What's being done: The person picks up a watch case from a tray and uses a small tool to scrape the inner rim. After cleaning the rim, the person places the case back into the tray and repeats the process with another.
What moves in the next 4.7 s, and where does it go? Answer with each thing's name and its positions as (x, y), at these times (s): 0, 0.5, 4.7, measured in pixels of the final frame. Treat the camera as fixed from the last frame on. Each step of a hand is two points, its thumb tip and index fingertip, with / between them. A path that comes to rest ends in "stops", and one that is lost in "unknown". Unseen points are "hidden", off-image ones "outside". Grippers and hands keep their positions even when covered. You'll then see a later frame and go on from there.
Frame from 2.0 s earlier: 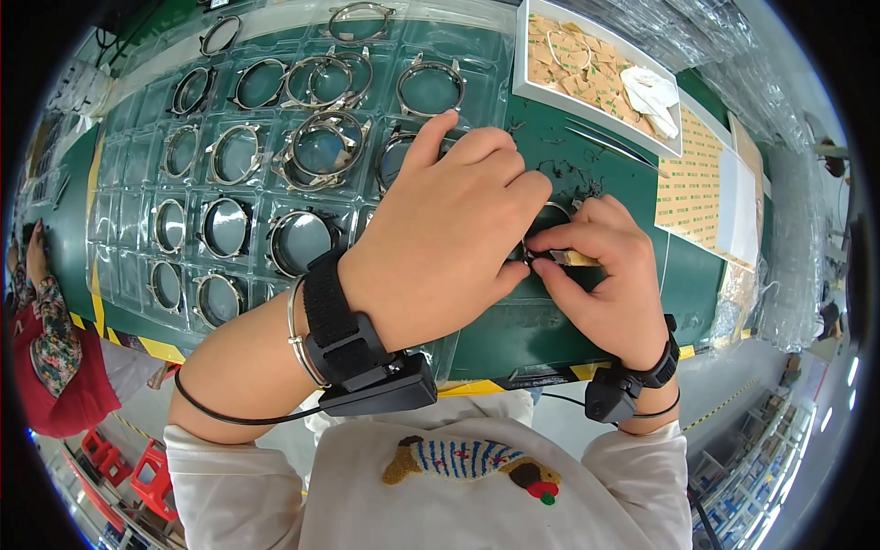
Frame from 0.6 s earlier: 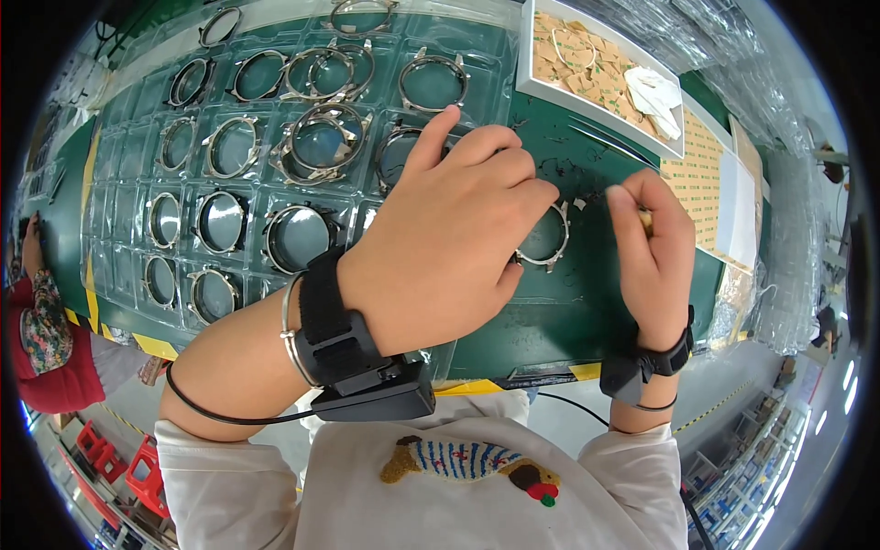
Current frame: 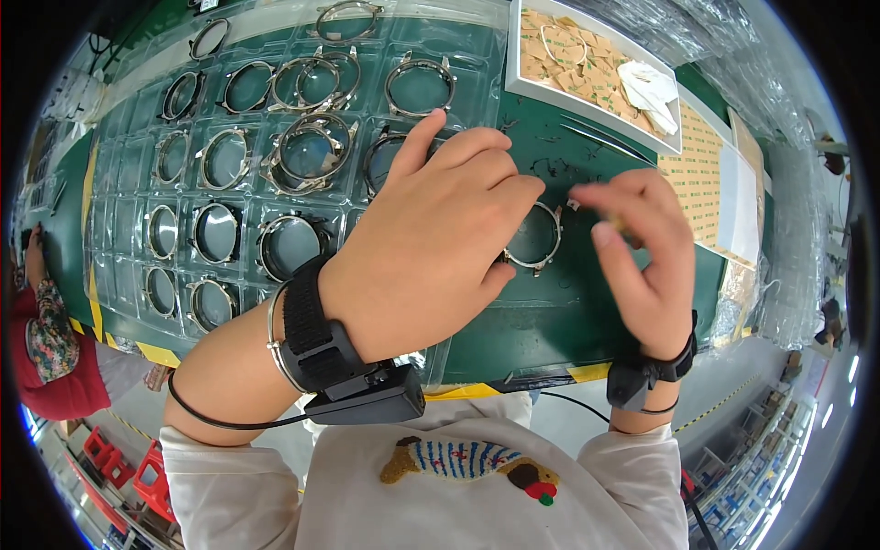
small scraping knife with brass collar and black handle: (622, 225) (537, 256) (534, 247)
right hand: (598, 225)/(595, 198) (550, 266)/(539, 246) (542, 252)/(537, 244)

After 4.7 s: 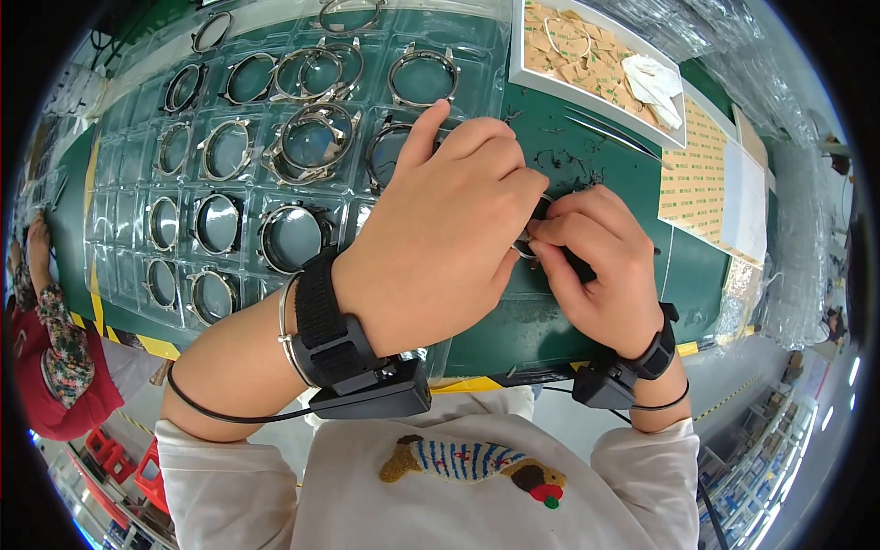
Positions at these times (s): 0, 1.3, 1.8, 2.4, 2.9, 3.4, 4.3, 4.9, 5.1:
small scraping knife with brass collar and black handle: (538, 239) (566, 236) (630, 208) (581, 233) (535, 257) (534, 246) (531, 228) (570, 231) (642, 206)
left hand: (497, 243)/(536, 186) (516, 251)/(544, 192) (505, 268)/(535, 188) (502, 265)/(539, 200) (501, 266)/(537, 203) (504, 267)/(538, 202) (503, 261)/(529, 199) (520, 256)/(538, 194) (511, 261)/(528, 189)
right hand: (546, 245)/(541, 236) (544, 235)/(548, 228) (595, 195)/(610, 197) (578, 241)/(578, 237) (550, 265)/(544, 251) unknown

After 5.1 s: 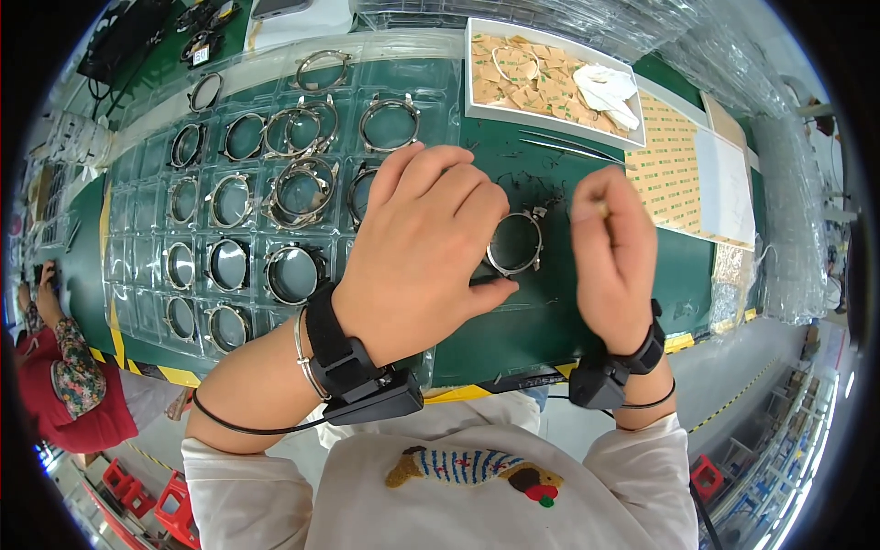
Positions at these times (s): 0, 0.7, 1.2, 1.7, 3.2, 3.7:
silver metal watch case: (513, 243) (493, 243) hidden hidden (420, 262) (440, 231)
small scraping knife with brass collar and black handle: (602, 209) (623, 246) (635, 272) (637, 292) (559, 250) (562, 229)
left hand: (489, 277)/(492, 210) (467, 267)/(496, 216) (476, 288)/(513, 235) (479, 290)/(516, 246) (434, 291)/(441, 231) (446, 268)/(455, 212)
right hand: (554, 212)/(564, 211) (561, 233)/(557, 223) (527, 279)/(518, 265) (522, 283)/(520, 268) (462, 279)/(463, 270) (459, 240)/(462, 223)

